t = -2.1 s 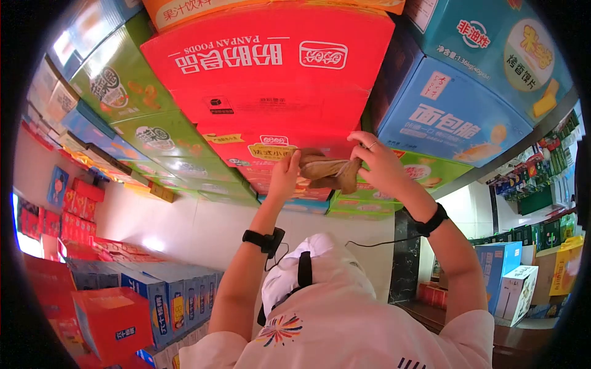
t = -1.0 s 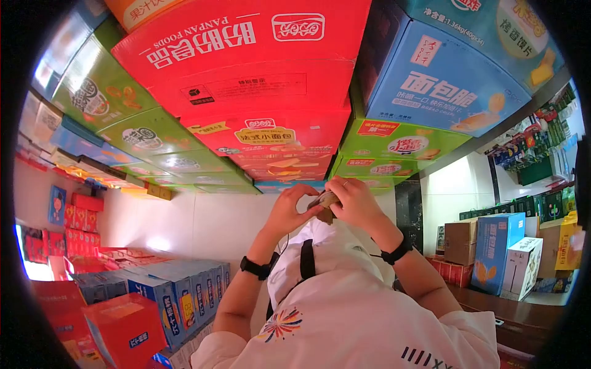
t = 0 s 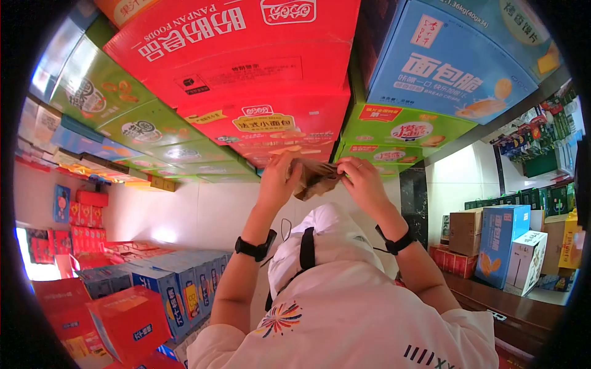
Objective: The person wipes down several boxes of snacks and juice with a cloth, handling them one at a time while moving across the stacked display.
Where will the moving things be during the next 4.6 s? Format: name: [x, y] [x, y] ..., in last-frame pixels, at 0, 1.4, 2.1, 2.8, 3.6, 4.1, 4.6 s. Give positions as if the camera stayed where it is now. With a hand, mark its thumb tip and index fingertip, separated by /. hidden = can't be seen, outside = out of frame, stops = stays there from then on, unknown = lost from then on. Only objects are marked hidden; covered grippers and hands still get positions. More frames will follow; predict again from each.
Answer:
brown cloth: [316, 178] [332, 164] [314, 186] [304, 175] [322, 177] [311, 177] [305, 171]
left hand: [299, 166]/[298, 156] [310, 161]/[308, 155] [317, 172]/[318, 164] [300, 156]/[304, 151] [314, 154]/[318, 150] [310, 160]/[311, 150] [294, 157]/[299, 149]
right hand: [344, 180]/[342, 171] [337, 146]/[342, 141] [327, 164]/[328, 159] [317, 163]/[316, 159] [322, 158]/[323, 154] [312, 154]/[319, 147] [325, 175]/[323, 167]

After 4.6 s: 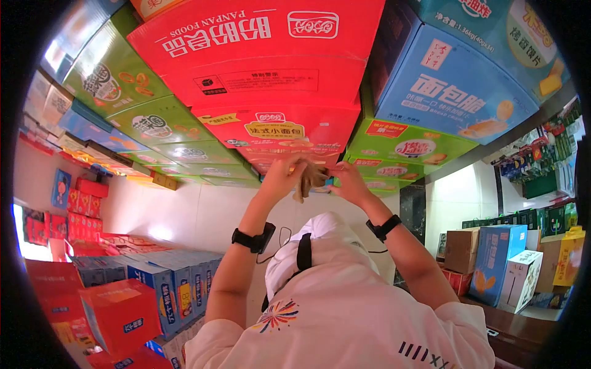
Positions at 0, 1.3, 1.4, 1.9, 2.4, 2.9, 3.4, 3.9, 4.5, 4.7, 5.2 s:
brown cloth: [311, 179] [322, 176] [325, 174] [325, 169] [330, 181] [331, 180] [326, 172] [337, 175] [337, 172] [334, 173] [329, 164]
left hand: [303, 165]/[308, 158] [301, 159]/[307, 153] [297, 158]/[303, 152] [302, 156]/[308, 148] [334, 166]/[329, 159] [338, 167]/[339, 160] [320, 144]/[318, 140] [308, 168]/[323, 172] [320, 169]/[320, 171] [310, 159]/[311, 162] [312, 152]/[305, 143]
right hand: [330, 184]/[328, 177] [360, 160]/[363, 157] [358, 154]/[363, 151] [350, 156]/[356, 151] [344, 168]/[361, 147] [334, 199]/[333, 176] [334, 186]/[331, 179] [339, 168]/[338, 160] [335, 180]/[338, 163] [349, 174]/[351, 157] [358, 154]/[355, 144]

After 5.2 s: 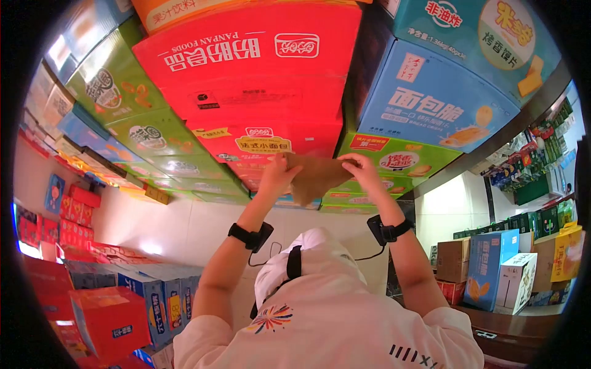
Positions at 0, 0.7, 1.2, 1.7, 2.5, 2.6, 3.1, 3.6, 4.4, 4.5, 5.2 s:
brown cloth: [314, 176] [334, 173] [330, 191] [316, 180] [308, 182] [306, 190] [308, 195] [307, 204] [318, 121] [316, 125] [261, 125]
left hand: [298, 165]/[291, 157] [314, 169]/[315, 156] [306, 182]/[308, 174] [293, 176]/[289, 162] [301, 170]/[300, 170] [303, 171]/[303, 170] [305, 181]/[306, 172] [298, 190]/[291, 182] [305, 131]/[306, 112] [302, 131]/[308, 114] [249, 141]/[255, 117]
right hand: [342, 165]/[338, 157] [355, 175]/[344, 149] [353, 189]/[345, 171] [344, 172]/[345, 166] [308, 177]/[313, 171] [305, 184]/[306, 176] [314, 198]/[318, 184] [303, 204]/[306, 188] [332, 129]/[326, 117] [330, 132]/[324, 119] [274, 133]/[274, 119]

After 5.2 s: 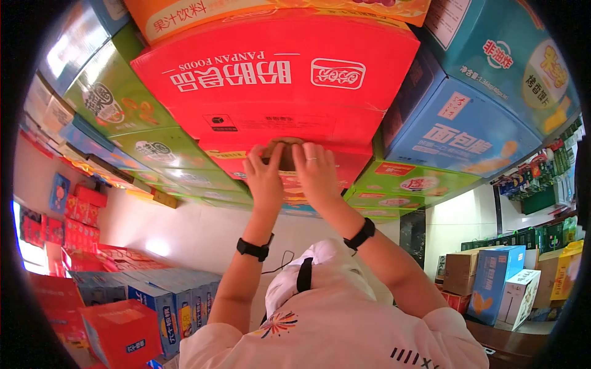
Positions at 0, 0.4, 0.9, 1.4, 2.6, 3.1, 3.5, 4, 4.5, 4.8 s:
brown cloth: [285, 154] [206, 152] [206, 153] [264, 152] [344, 173] [354, 170] [344, 188] [324, 213] [314, 195] [318, 167]
left hand: [271, 170]/[279, 144] [203, 157]/[203, 140] [206, 162]/[201, 143] [262, 170]/[261, 145] [335, 189]/[341, 170] [345, 190]/[351, 173] [333, 206]/[342, 189] [320, 221]/[320, 211] [309, 204]/[307, 192] [309, 182]/[310, 164]
right hand: [300, 164]/[300, 148] [221, 155]/[218, 144] [221, 154]/[218, 143] [278, 164]/[274, 148] [337, 187]/[353, 168] [345, 173]/[358, 168] [342, 192]/[349, 185] [334, 218]/[330, 205] [321, 204]/[317, 186] [323, 180]/[323, 158]

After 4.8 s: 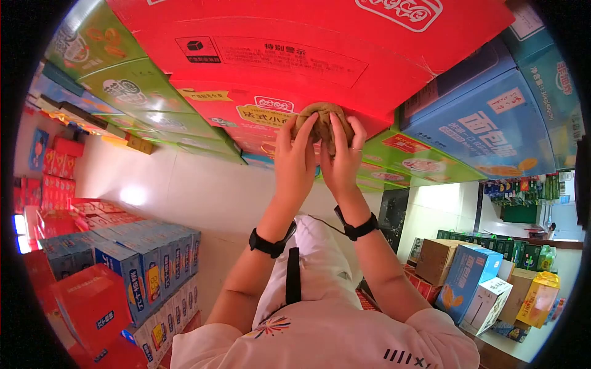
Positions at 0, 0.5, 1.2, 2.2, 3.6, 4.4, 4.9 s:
brown cloth: [322, 125] [309, 158] [336, 149] [335, 171] [353, 122] [221, 92] [360, 124]
left hand: [307, 142]/[313, 118] [302, 160]/[301, 146] [321, 160]/[331, 137] [326, 169]/[334, 151] [340, 135]/[355, 102] [228, 103]/[218, 77] [349, 141]/[354, 106]
right hand: [325, 141]/[332, 115] [315, 167]/[310, 149] [337, 164]/[345, 140] [329, 177]/[337, 159] [345, 142]/[364, 107] [229, 114]/[228, 81] [355, 137]/[364, 109]

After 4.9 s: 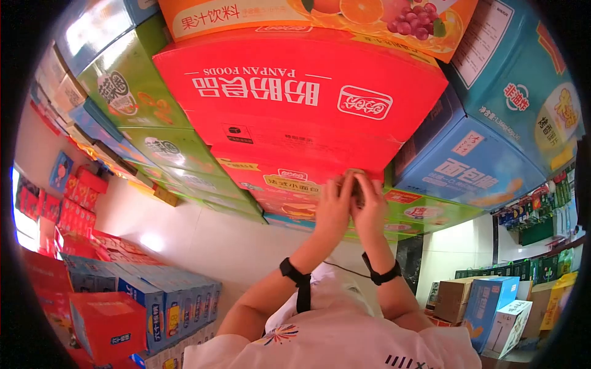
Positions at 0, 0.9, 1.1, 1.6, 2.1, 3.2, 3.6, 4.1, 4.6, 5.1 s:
brown cloth: [356, 186] [300, 175] [275, 168] [223, 160] [217, 162] [234, 166] [241, 188] [248, 197] [240, 197] [248, 175]
left hand: [349, 200]/[350, 173] [297, 189]/[298, 162] [275, 185]/[274, 160] [225, 172]/[220, 150] [221, 170]/[216, 150] [228, 183]/[224, 165] [237, 206]/[238, 188] [251, 231]/[249, 210] [245, 233]/[247, 212] [246, 200]/[245, 182]
right hand: [353, 197]/[357, 175] [299, 190]/[306, 164] [276, 187]/[281, 160] [222, 174]/[223, 148] [216, 174]/[217, 150] [232, 178]/[220, 167] [243, 195]/[232, 186] [250, 208]/[246, 202] [243, 212]/[236, 202] [249, 185]/[238, 173]

